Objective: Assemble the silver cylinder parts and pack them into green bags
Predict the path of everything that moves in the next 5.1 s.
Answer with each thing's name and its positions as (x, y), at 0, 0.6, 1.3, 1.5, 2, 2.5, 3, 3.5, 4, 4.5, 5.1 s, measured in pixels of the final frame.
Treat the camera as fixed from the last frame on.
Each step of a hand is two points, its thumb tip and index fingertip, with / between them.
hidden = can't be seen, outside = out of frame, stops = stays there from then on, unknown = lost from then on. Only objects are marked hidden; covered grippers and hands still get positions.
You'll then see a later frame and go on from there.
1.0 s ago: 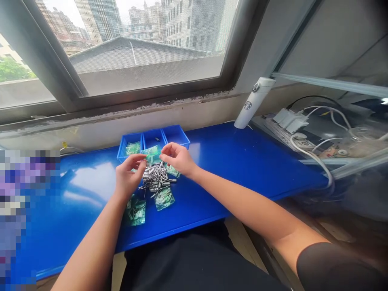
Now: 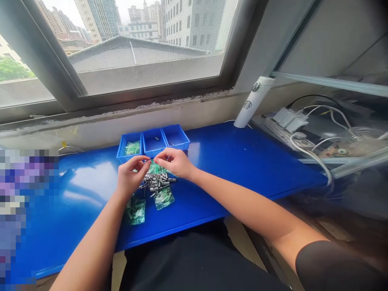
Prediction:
small green plastic bag: (155, 167) (149, 154) (153, 155) (152, 155) (151, 158) (149, 152) (124, 146) (132, 149) stops
left hand: (150, 164)/(150, 161) (147, 161)/(143, 162) (151, 165)/(149, 165) (149, 163)/(142, 156) (147, 162)/(146, 157) (141, 163)/(145, 157) (121, 151)/(121, 148) (126, 154)/(129, 154) (130, 154)/(133, 152) (136, 156)/(134, 152) (134, 156)/(133, 152)
right hand: (155, 162)/(155, 162) (155, 161)/(155, 158) (157, 154)/(158, 149) (156, 156)/(157, 152) (154, 160)/(154, 156) (154, 165)/(152, 157) (158, 159)/(155, 159) (159, 160)/(156, 161) (169, 161)/(166, 163) (167, 169)/(167, 164) (170, 167)/(167, 162)

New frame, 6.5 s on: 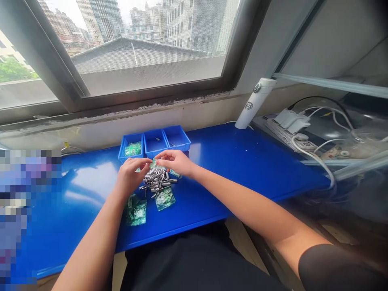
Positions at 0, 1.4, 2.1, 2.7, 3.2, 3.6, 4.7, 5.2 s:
small green plastic bag: (154, 165) (154, 158) (155, 158) (155, 157) (155, 157) (155, 160) (155, 156) (157, 159)
left hand: (150, 164)/(152, 163) (147, 163)/(147, 162) (149, 163)/(149, 163) (146, 161)/(147, 157) (148, 161)/(148, 159) (149, 161)/(143, 156) (149, 163)/(147, 162) (150, 162)/(150, 160)
right hand: (155, 162)/(154, 161) (157, 159)/(157, 159) (159, 157)/(159, 159) (160, 153)/(158, 155) (159, 158)/(164, 156) (158, 158)/(161, 156) (160, 158)/(163, 154) (161, 158)/(161, 157)

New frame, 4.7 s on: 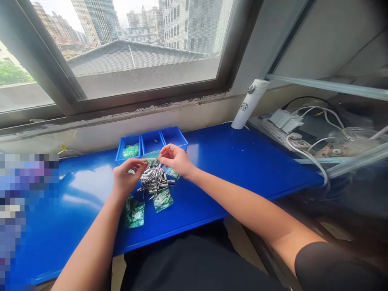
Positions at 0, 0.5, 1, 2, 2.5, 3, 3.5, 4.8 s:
small green plastic bag: (152, 158) (153, 161) (153, 157) (151, 167) (151, 165) (149, 153) (150, 160) (150, 150)

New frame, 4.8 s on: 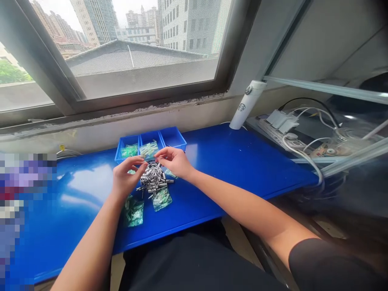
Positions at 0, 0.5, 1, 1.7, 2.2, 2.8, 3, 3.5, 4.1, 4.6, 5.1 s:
small green plastic bag: (149, 150) (148, 152) (130, 147) stops
small green plastic bag: (170, 174) (170, 174) (170, 174) (170, 174) (171, 171) (171, 169) (172, 170) (172, 171) (172, 169) (169, 162) (156, 160)
left hand: (146, 165)/(143, 161) (145, 163)/(144, 162) (120, 142)/(119, 143) (124, 150)/(126, 150) (143, 162)/(145, 160) (149, 161)/(152, 160) (151, 163)/(154, 161) (152, 164)/(154, 162) (150, 163)/(153, 162) (152, 166)/(155, 164) (150, 163)/(150, 163)
right hand: (154, 159)/(154, 158) (156, 161)/(151, 159) (159, 157)/(155, 156) (166, 173)/(162, 168) (172, 177)/(163, 169) (170, 166)/(163, 169) (170, 167)/(162, 169) (176, 167)/(163, 167) (178, 168)/(163, 167) (173, 161)/(163, 159) (161, 156)/(158, 155)

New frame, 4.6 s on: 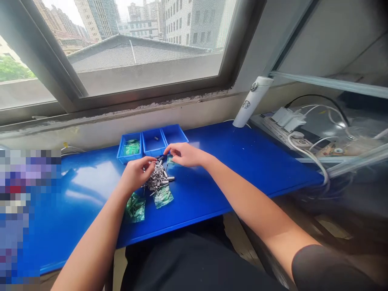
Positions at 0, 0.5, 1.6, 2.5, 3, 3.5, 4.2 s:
small green plastic bag: (170, 161) (158, 158) (152, 149) (155, 155) (155, 155) (154, 157) (153, 151)
left hand: (154, 164)/(157, 162) (152, 161)/(152, 161) (149, 159)/(149, 157) (148, 159)/(149, 158) (149, 159)/(148, 155) (148, 158)/(148, 151) (144, 161)/(149, 157)
right hand: (175, 159)/(165, 157) (163, 154)/(159, 153) (159, 157)/(162, 152) stops

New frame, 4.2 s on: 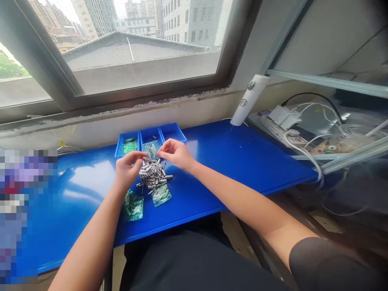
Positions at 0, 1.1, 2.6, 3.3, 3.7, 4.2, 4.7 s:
small green plastic bag: (151, 150) (151, 153) (153, 155) (154, 157) (153, 159) (147, 146) (146, 144)
right hand: (156, 155)/(162, 152) (155, 155)/(158, 154) (156, 154)/(157, 153) (156, 156)/(159, 147) (154, 157)/(156, 150) (157, 157)/(153, 155) (158, 154)/(153, 152)

